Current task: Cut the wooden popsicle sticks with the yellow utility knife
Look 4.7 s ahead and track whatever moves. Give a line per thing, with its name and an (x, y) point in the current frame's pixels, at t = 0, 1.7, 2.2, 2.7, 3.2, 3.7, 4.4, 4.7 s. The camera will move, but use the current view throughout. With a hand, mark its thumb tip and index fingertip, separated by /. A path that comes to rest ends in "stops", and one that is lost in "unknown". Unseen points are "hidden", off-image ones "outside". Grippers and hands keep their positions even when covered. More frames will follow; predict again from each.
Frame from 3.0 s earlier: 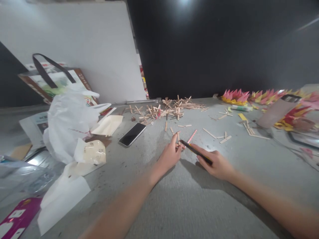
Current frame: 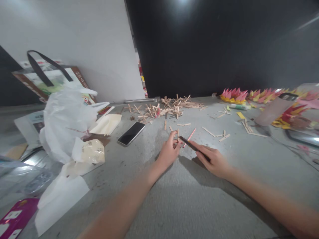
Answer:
wooden popsicle stick: (178, 136) (194, 157) (194, 157) (194, 157) (194, 157) (177, 151) (179, 145) (179, 146)
left hand: (181, 141)/(179, 134) (165, 138)/(167, 135) (165, 138)/(165, 135) (166, 138)/(166, 135) (164, 139)/(164, 135) (164, 140)/(164, 134) (184, 142)/(177, 136) (184, 144)/(177, 136)
right hand: (198, 154)/(190, 142) (194, 148)/(202, 151) (188, 148)/(197, 149) (199, 148)/(205, 153) (198, 149)/(206, 153) (196, 145)/(189, 138) (196, 154)/(187, 143) (194, 157)/(185, 144)

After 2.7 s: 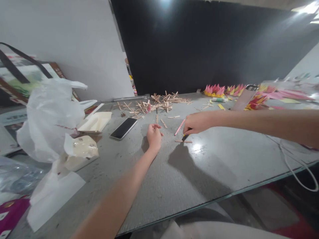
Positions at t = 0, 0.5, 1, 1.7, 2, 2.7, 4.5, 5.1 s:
yellow and black utility knife: (186, 135) (186, 136) (183, 129) (180, 134) (180, 138) (182, 139) (183, 135) (183, 135)
wooden popsicle stick: (183, 141) (183, 141) (168, 138) (170, 131) (169, 132) (171, 131) (172, 122) (172, 122)
left hand: (157, 130)/(157, 127) (156, 130)/(156, 127) (157, 132)/(156, 126) (174, 130)/(168, 126) (174, 132)/(168, 126) (171, 135)/(171, 126) (129, 131)/(117, 123) (130, 131)/(117, 122)
right hand: (187, 133)/(193, 137) (186, 134)/(193, 136) (184, 130)/(179, 126) (185, 138)/(177, 130) (184, 141)/(175, 132) (184, 141)/(177, 133) (184, 138)/(179, 131) (184, 139)/(179, 132)

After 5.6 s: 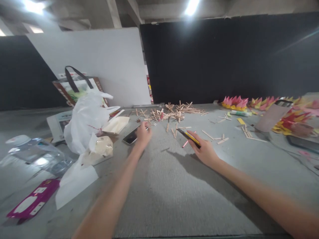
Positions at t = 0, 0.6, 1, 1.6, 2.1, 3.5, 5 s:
yellow and black utility knife: (189, 137) (188, 143) (187, 146) (188, 148) stops
wooden popsicle stick: (176, 131) (176, 131) (176, 139) (176, 143) (176, 144) (173, 143) (174, 143)
left hand: (149, 130)/(149, 124) (172, 140)/(169, 131) (176, 141)/(173, 131) (176, 145)/(176, 135) (176, 143)/(178, 135) (178, 142)/(176, 130) (177, 141)/(178, 131)
right hand: (190, 142)/(187, 133) (189, 147)/(184, 137) (188, 149)/(182, 140) (189, 151)/(183, 143) (190, 153)/(183, 143) (191, 154)/(184, 141) (191, 152)/(184, 140)

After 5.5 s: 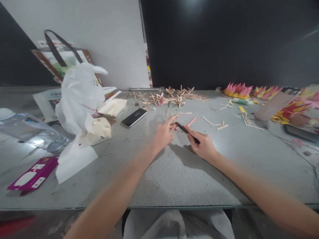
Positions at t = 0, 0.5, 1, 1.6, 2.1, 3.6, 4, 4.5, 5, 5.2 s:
left hand: (175, 126)/(178, 117) (175, 126)/(175, 121) (173, 125)/(174, 125) (171, 124)/(172, 124) (174, 125)/(173, 125) (175, 127)/(176, 118) stops
right hand: (189, 136)/(184, 126) (187, 135)/(185, 123) (186, 134)/(185, 123) (185, 136)/(183, 124) (190, 141)/(184, 129) (193, 139)/(190, 129) stops

